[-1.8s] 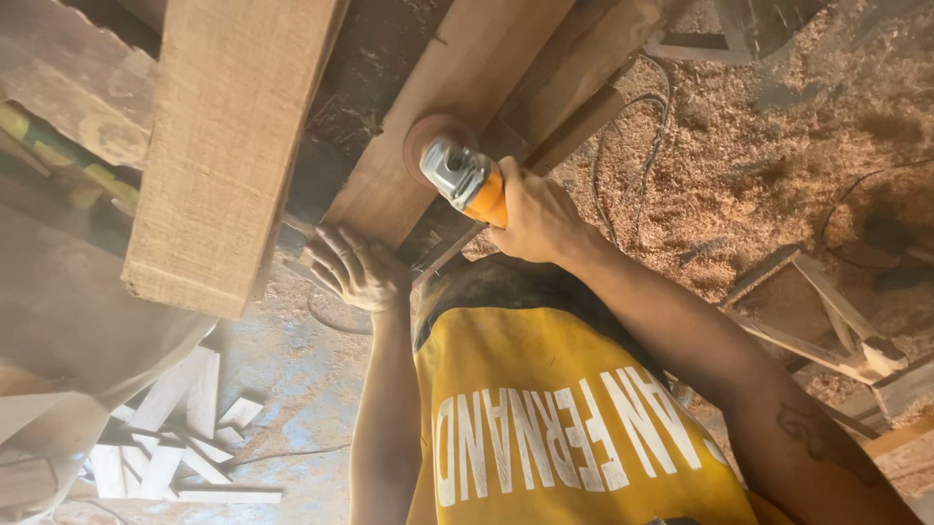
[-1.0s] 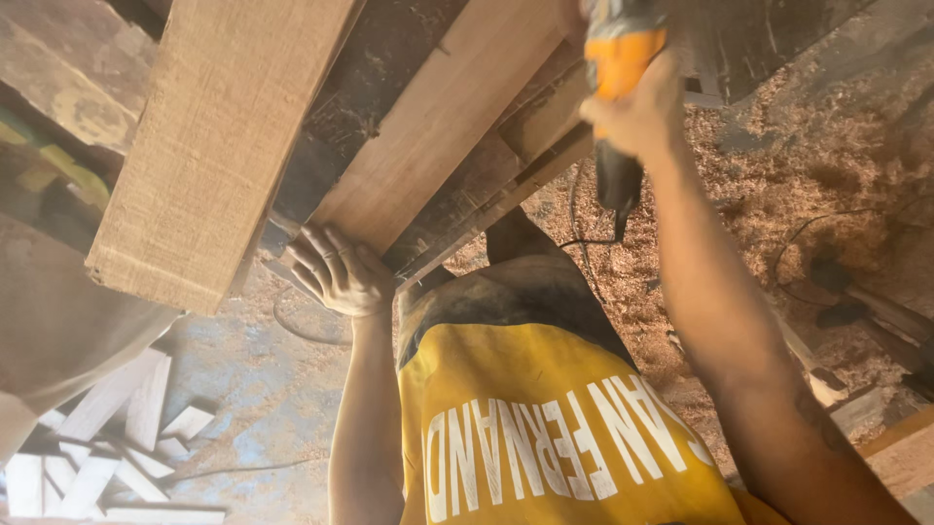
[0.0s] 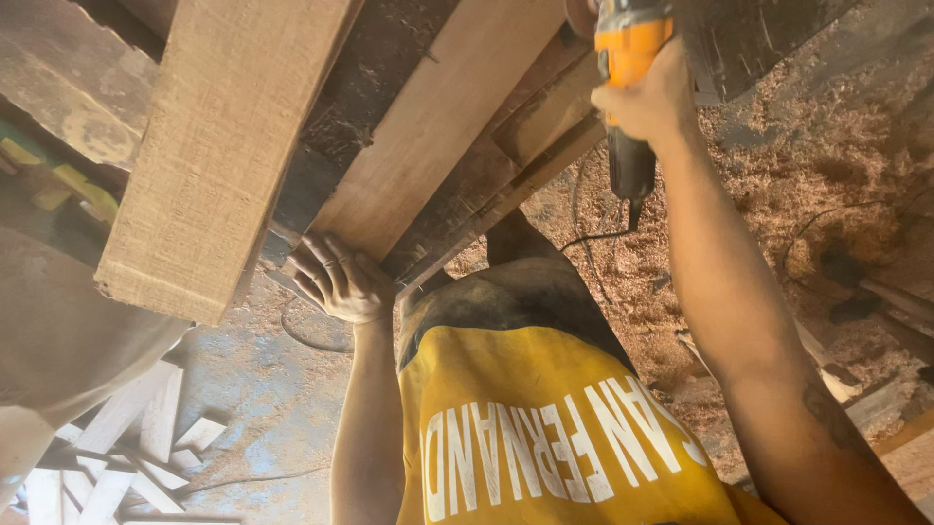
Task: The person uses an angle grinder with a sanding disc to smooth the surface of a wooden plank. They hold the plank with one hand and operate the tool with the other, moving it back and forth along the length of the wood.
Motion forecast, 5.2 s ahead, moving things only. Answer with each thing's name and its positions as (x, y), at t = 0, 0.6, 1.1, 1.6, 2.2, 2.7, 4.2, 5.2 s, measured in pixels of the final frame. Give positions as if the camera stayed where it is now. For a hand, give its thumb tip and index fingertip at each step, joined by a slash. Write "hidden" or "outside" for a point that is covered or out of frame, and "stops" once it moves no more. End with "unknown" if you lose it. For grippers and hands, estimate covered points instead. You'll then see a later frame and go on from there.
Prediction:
orange angle grinder: (632, 55) (439, 204) (569, 64) (568, 7) outside (605, 42) (417, 195) outside
narrow wooden plank: (455, 95) (422, 109) (451, 111) (450, 104) (468, 88) (459, 91) (430, 113) (449, 98)
right hand: (604, 93)/(645, 41) (444, 231)/(454, 186) (554, 99)/(584, 27) (546, 48)/outside (597, 26)/outside (587, 82)/(620, 11) (417, 219)/(425, 172) (594, 3)/outside

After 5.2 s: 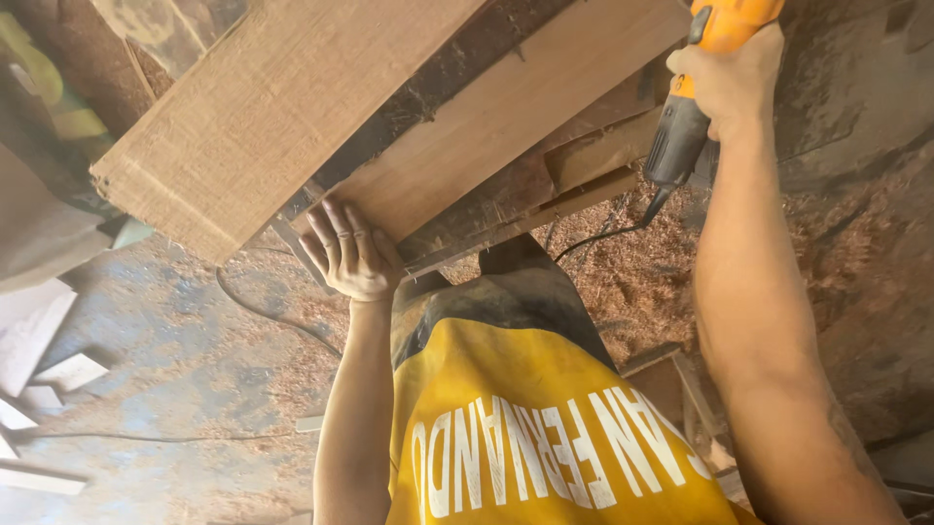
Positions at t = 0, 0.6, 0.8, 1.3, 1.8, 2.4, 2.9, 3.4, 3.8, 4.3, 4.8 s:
orange angle grinder: (715, 41) (582, 184) (652, 137) (613, 148) (729, 68) (752, 227) (793, 211) (788, 204) (760, 198) (670, 156) (631, 103)
narrow wooden plank: (518, 102) (517, 93) (509, 100) (503, 97) (506, 102) (531, 93) (511, 109) (490, 205) (467, 155) (458, 131) (464, 136)
left hand: (371, 228)/(343, 199) (366, 227)/(334, 198) (366, 231)/(335, 202) (363, 233)/(334, 204) (361, 230)/(333, 197) (670, 103)/(666, 29) (555, 95)/(565, 8) (468, 207)/(393, 207) (401, 205)/(407, 219) (374, 184)/(314, 177) (378, 188)/(314, 173)
right hand: (677, 64)/(701, 24) (573, 202)/(598, 165) (629, 162)/(669, 112) (598, 172)/(639, 126) (699, 83)/(755, 41) (725, 236)/(739, 214) (766, 221)/(781, 198) (755, 211)/(779, 184) (728, 211)/(745, 184) (635, 178)/(654, 149) (606, 133)/(647, 78)

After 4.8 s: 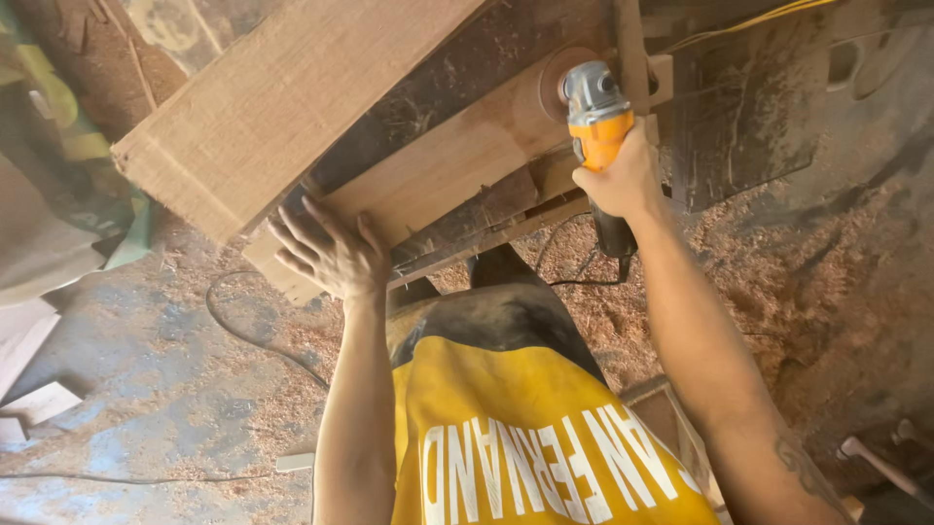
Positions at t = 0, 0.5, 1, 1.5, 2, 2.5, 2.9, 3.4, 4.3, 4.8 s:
orange angle grinder: (603, 140) (580, 133) (473, 185) (506, 179) (630, 104) (498, 198) (616, 152) (524, 207) (524, 185) (550, 141)
narrow wooden plank: (445, 165) (433, 166) (437, 162) (444, 154) (455, 149) (452, 147) (452, 151) (447, 135) stops
left hand: (359, 210)/(297, 193) (356, 210)/(295, 194) (343, 213)/(299, 193) (306, 220)/(284, 200) (307, 220)/(281, 201) (302, 219)/(275, 194) (303, 221)/(274, 194) (293, 231)/(256, 209) (294, 227)/(259, 206) (302, 235)/(259, 217)
right hand: (580, 167)/(617, 119) (554, 157)/(595, 114) (460, 210)/(486, 165) (496, 206)/(519, 161) (598, 129)/(639, 86) (495, 222)/(521, 181) (587, 172)/(623, 134) (517, 231)/(549, 189) (523, 219)/(555, 174) (533, 170)/(581, 123)

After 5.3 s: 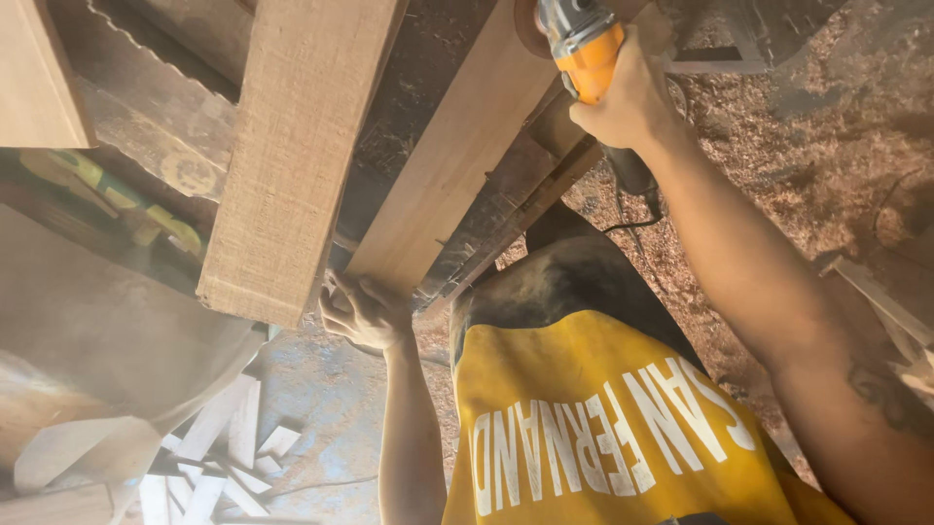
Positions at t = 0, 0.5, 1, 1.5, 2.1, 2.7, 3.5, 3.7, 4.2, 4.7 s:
orange angle grinder: (593, 67) (498, 168) (616, 41) (624, 89) (517, 177) (532, 151) (532, 185) (676, 102) hidden hidden
narrow wooden plank: (464, 131) (466, 126) (468, 130) (477, 125) (455, 152) (467, 142) (468, 125) (513, 137) (593, 157) (472, 176)
left hand: (361, 280)/(331, 270) (361, 278)/(332, 269) (363, 279)/(334, 269) (361, 271)/(336, 258) (344, 286)/(321, 267) (322, 281)/(344, 274) (329, 280)/(354, 273) (383, 269)/(388, 262) (495, 238)/(466, 226) (440, 244)/(417, 254)
right hand: (582, 100)/(617, 29) (513, 198)/(514, 142) (591, 78)/(627, 19) (616, 121)/(654, 67) (517, 205)/(530, 154) (533, 182)/(541, 125) (535, 215)/(548, 163) (550, 154)/(571, 101) (509, 190)/(508, 143) (503, 179)/(493, 136)

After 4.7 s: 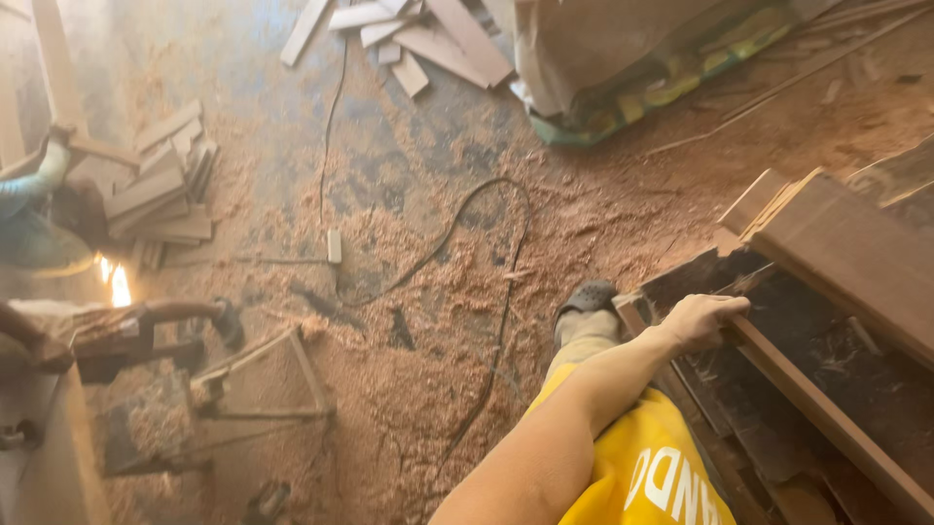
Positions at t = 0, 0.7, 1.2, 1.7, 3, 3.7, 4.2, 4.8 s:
orange angle grinder: hidden outside (801, 464) (819, 500) outside (833, 482) outside outside
narrow wooden plank: (839, 416) outside outside outside outside outside outside outside
left hand: (741, 341)/(741, 316) (772, 358)/(792, 359) (802, 378)/(830, 370) (780, 371)/(826, 368) (801, 372)/(845, 390) (797, 382)/(841, 384) (794, 376)/(840, 390) (795, 370)/(830, 387)
right hand: (856, 457)/(899, 462) outside (760, 451)/(836, 466) (780, 481)/(855, 505) outside (795, 470)/(873, 496) (816, 522)/outside outside

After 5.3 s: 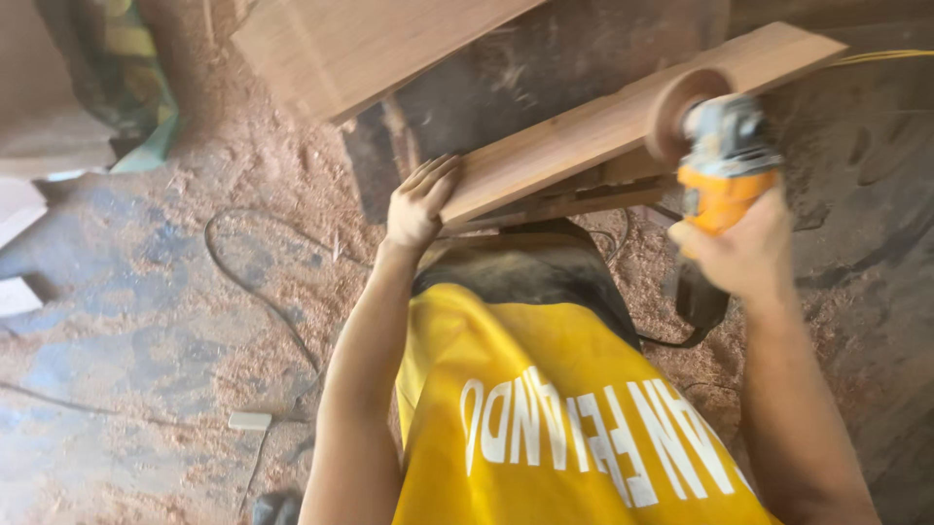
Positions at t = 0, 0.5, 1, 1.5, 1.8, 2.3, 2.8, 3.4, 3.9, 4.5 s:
orange angle grinder: (724, 194) (526, 281) (626, 242) (858, 146) (855, 157) (564, 232) (519, 249) (749, 169) (839, 146) (736, 253)
narrow wooden plank: (628, 120) (612, 126) (616, 126) (633, 138) (643, 122) (616, 96) (601, 98) (619, 108) (613, 110) (604, 114)
left hand: (439, 181)/(458, 165) (449, 193)/(457, 165) (444, 184)/(453, 165) (452, 188)/(471, 172) (458, 186)/(472, 165) (457, 162)/(469, 147) (458, 171)/(464, 146) (434, 173)/(447, 161) (437, 202)/(438, 188) (466, 205)/(467, 190)
right hand: (682, 222)/(726, 173) (516, 312)/(542, 258) (604, 273)/(648, 221) (812, 169)/(862, 138) (801, 179)/(867, 137) (539, 250)/(582, 207) (501, 265)/(540, 210) (709, 185)/(766, 151) (799, 153)/(837, 141) (699, 251)/(727, 237)

